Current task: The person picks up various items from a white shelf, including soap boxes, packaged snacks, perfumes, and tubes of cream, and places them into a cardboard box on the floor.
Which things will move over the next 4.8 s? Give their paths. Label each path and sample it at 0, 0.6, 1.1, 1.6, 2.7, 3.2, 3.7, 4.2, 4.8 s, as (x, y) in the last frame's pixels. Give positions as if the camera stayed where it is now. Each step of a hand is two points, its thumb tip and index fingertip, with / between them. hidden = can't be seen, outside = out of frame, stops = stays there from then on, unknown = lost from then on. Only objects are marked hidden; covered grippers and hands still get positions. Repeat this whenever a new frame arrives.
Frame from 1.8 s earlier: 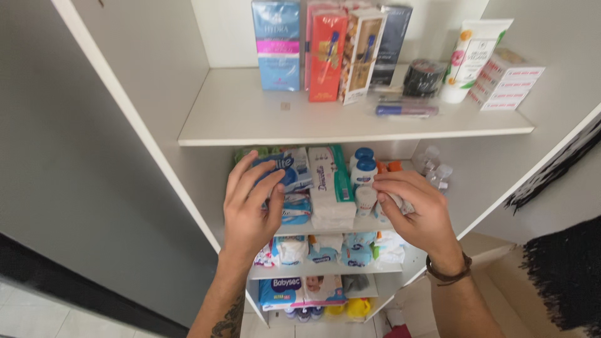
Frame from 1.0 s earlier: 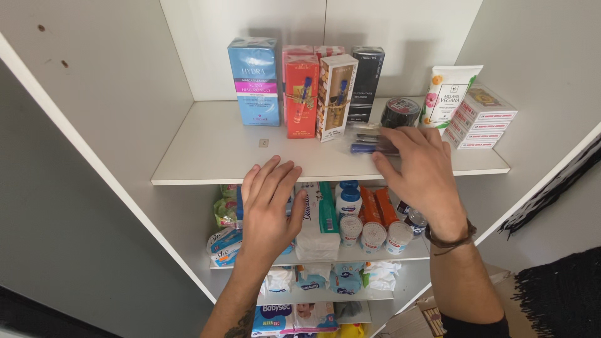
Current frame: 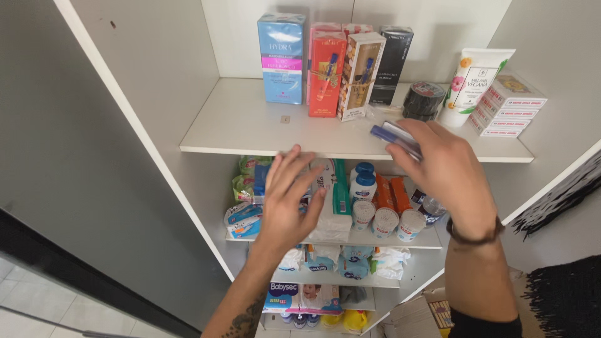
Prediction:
clear-wrapped cosmetic tubes with blue and black caps: (396, 139) (346, 256) (330, 272) (354, 280) outside outside outside outside (452, 321)
left hand: (322, 188)/(324, 168) (340, 253)/(346, 254) (339, 274)/(339, 271) (354, 279)/(352, 278) outside outside outside/(473, 328) outside/(449, 336) outside
right hand: (393, 151)/(393, 129) (344, 264)/(345, 240) (343, 294)/(340, 266) (359, 302)/(370, 276) outside outside outside outside (442, 318)/(444, 326)

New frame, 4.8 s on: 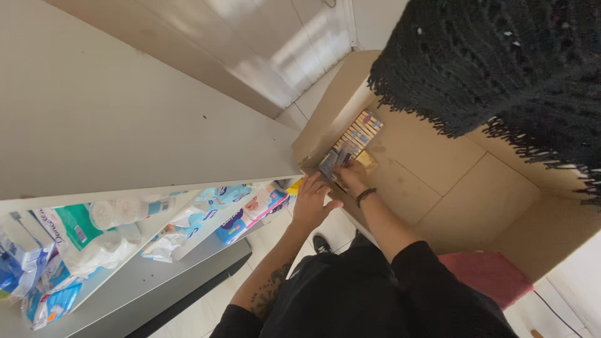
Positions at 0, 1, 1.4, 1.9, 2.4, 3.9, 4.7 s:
left hand: (345, 204)/(330, 193) (342, 205)/(328, 194) (342, 205)/(327, 194) (340, 206)/(327, 194) (338, 208)/(324, 195) (167, 292)/(167, 283) outside
right hand: (330, 166)/(339, 167) (332, 166)/(336, 176) (325, 162)/(339, 177) (326, 162)/(337, 174) (327, 166)/(337, 181) (206, 275)/(212, 275) outside

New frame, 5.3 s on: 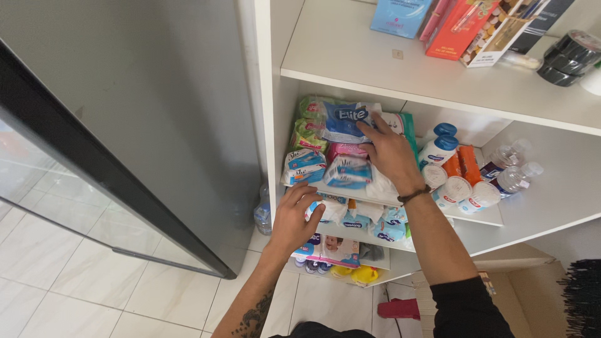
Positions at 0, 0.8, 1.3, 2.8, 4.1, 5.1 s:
blue Elite tissue pack: (349, 122) (389, 157) (384, 184) (456, 254) outside (459, 333)
left hand: (324, 205)/(323, 199) (341, 176)/(343, 159) (364, 213)/(362, 185) (435, 270)/(432, 244) (476, 337)/(476, 326) (460, 332)/(461, 326)
right hand: (363, 145)/(355, 124) (391, 185)/(401, 163) (390, 214)/(398, 193) (472, 289)/(471, 266) outside (453, 337)/outside

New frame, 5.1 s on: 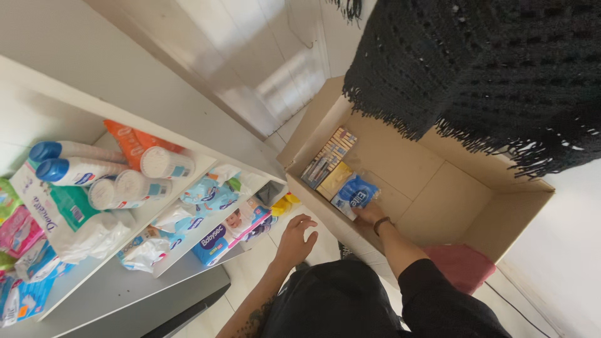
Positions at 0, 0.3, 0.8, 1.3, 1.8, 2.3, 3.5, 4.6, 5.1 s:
stack of black tape rolls: outside outside outside outside outside outside outside outside (14, 180)
left hand: (316, 233)/(316, 225) (307, 234)/(308, 226) (261, 230)/(262, 220) (123, 282)/(123, 274) (45, 303)/(27, 297) (27, 314)/(14, 304) outside outside outside
right hand: (350, 207)/(360, 204) (349, 205)/(361, 212) (302, 198)/(303, 201) (189, 241)/(189, 239) (111, 284)/(102, 287) (64, 306)/(57, 311) outside outside outside

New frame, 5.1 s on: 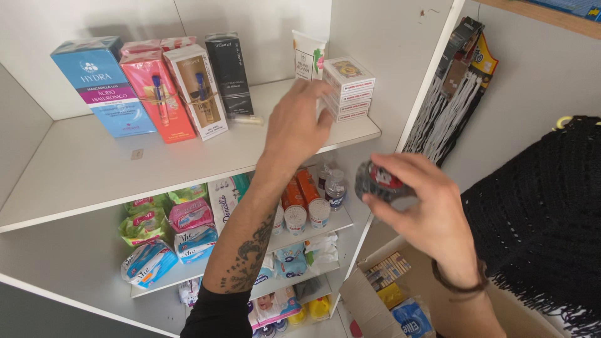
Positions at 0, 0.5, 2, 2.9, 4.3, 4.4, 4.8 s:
stack of black tape rolls: (383, 181) (391, 237) outside (415, 310) (393, 262) stops
left hand: (325, 114)/(330, 91) (321, 130)/(320, 117) outside/(434, 333) (430, 313)/(410, 276) (334, 309)/(331, 297) (332, 308)/(329, 295) (326, 293)/(326, 281)
right hand: (368, 201)/(370, 158) (381, 252)/(380, 216) outside (419, 321)/(412, 286) (399, 274)/(408, 260) (401, 282)/(406, 271) (377, 272)/(378, 263)

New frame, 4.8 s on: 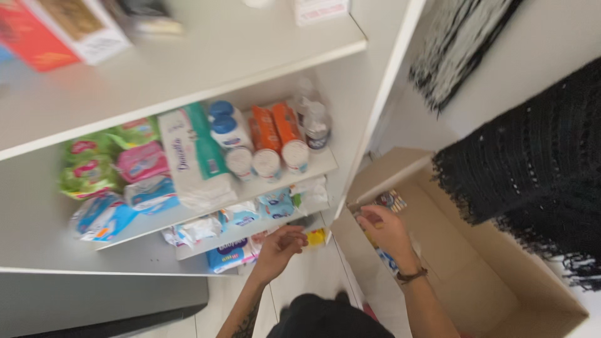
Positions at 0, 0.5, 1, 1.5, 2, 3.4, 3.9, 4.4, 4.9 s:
stack of white playing card boxes: (321, 10) (321, 10) (321, 10) (321, 10) outside (291, 26) (258, 77) (259, 175) (299, 221)
left hand: (301, 241)/(303, 228) (230, 219)/(227, 204) (119, 163)/(98, 150) (116, 170)/(101, 153) (120, 169)/(112, 157) (312, 79)/(279, 13) (266, 97)/(232, 52) (259, 198)/(203, 137) (280, 243)/(251, 187)
right hand: (359, 219)/(361, 209) (298, 205)/(296, 198) (267, 74)/(291, 29) (283, 17)/outside (293, 24)/outside outside/(272, 3) outside/(277, 36) (280, 206)/(289, 112) (350, 225)/(351, 159)

